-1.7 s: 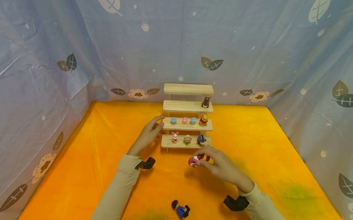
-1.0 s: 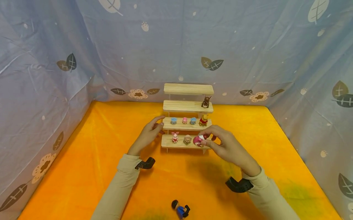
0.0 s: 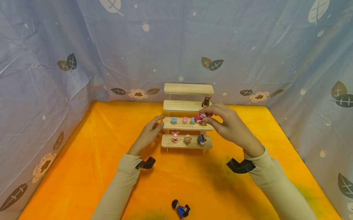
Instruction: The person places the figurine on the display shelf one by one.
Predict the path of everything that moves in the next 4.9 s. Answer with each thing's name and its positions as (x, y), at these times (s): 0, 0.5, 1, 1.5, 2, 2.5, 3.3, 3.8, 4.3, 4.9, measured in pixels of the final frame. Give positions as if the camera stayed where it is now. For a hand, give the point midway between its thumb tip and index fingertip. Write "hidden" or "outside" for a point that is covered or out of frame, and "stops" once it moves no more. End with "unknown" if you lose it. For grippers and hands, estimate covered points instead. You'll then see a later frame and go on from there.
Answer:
pink bear figurine: (200, 118) (201, 111) (201, 100) (197, 90) (194, 90) (192, 96) (190, 102) stops
right hand: (203, 117) (203, 108) (203, 97) (199, 88) (195, 88) (192, 94) (190, 100) (190, 101) (190, 101) (194, 95)

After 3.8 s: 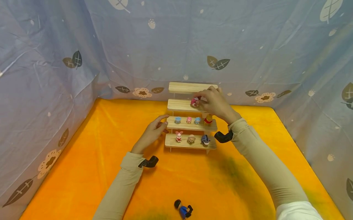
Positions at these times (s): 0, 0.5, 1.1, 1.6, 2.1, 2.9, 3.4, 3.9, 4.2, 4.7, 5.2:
right hand: (195, 100) (195, 101) (199, 94) (197, 111) (192, 135) (186, 177) (186, 197) (183, 209) stops

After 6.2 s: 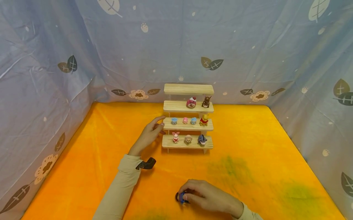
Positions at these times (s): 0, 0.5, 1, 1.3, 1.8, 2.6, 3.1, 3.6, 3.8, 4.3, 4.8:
blue and black toy person figurine: (182, 197) (183, 193) (184, 185) (187, 175) (192, 171) (198, 171) (196, 168) (192, 159) (190, 155) (188, 148) (187, 142)
right hand: (182, 199) (182, 194) (183, 184) (186, 175) (190, 177) (194, 169) (192, 165) (191, 153) (190, 149) (189, 144) (187, 138)

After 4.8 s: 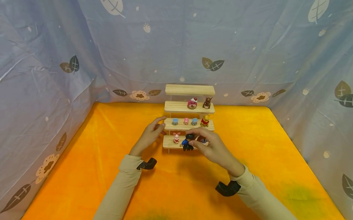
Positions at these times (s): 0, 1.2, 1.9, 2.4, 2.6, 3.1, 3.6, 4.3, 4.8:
blue and black toy person figurine: (188, 142) (183, 118) (182, 106) (181, 102) (180, 101) (179, 99) (177, 101) stops
right hand: (188, 139) (186, 115) (184, 101) (182, 97) (181, 96) (179, 94) (177, 96) stops

